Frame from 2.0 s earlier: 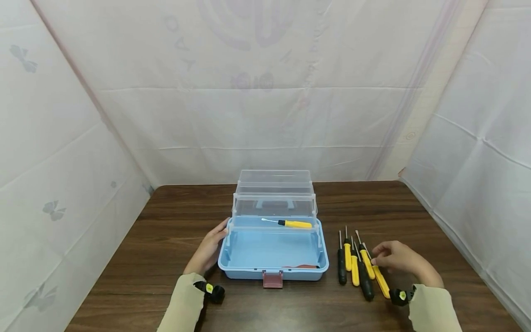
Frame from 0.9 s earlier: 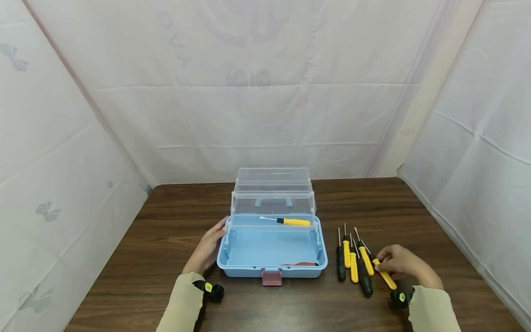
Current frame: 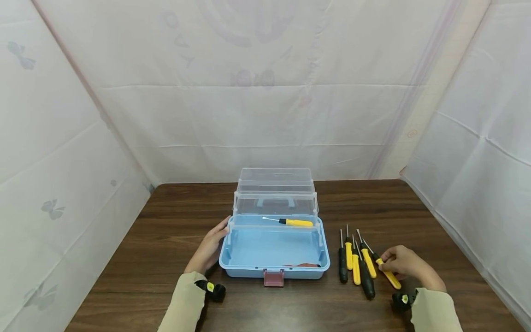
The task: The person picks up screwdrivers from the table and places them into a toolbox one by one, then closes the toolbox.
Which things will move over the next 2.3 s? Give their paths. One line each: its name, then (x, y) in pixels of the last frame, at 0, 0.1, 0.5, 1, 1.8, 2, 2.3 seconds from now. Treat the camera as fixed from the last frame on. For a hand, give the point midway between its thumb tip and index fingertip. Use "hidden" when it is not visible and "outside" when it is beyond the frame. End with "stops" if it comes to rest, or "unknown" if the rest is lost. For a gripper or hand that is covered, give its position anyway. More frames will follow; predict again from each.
yellow and black screwdriver: (382, 266) (382, 265) (382, 259) (378, 250) (360, 230) (355, 226) (346, 220)
right hand: (376, 266) (376, 266) (376, 260) (372, 251) (355, 234) (349, 229) (342, 224)

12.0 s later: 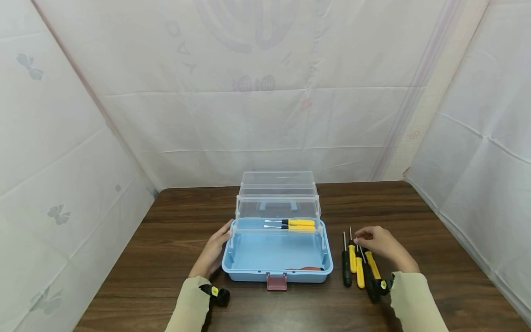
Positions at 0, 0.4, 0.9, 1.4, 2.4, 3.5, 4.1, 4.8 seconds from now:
yellow and black screwdriver: (369, 256) (369, 256) (369, 256) (370, 258) (372, 255) (370, 248) (363, 237) (344, 222)
right hand: (350, 240) (355, 243) (359, 248) (363, 254) (365, 254) (363, 247) (356, 238) (337, 222)

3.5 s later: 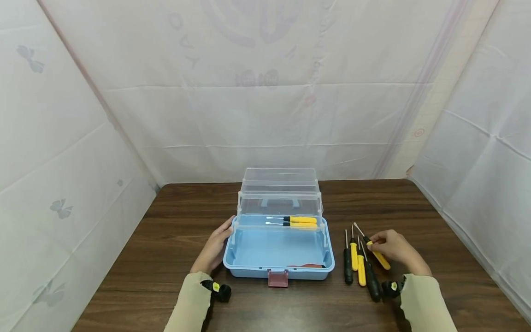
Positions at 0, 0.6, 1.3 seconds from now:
yellow and black screwdriver: (372, 246) (365, 235) (347, 220)
right hand: (365, 246) (358, 236) (339, 220)

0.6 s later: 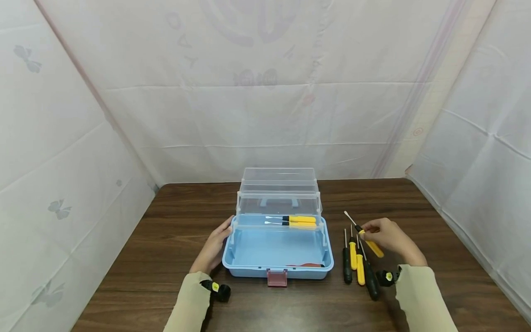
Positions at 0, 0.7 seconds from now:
yellow and black screwdriver: (364, 234) (345, 219)
right hand: (357, 235) (338, 220)

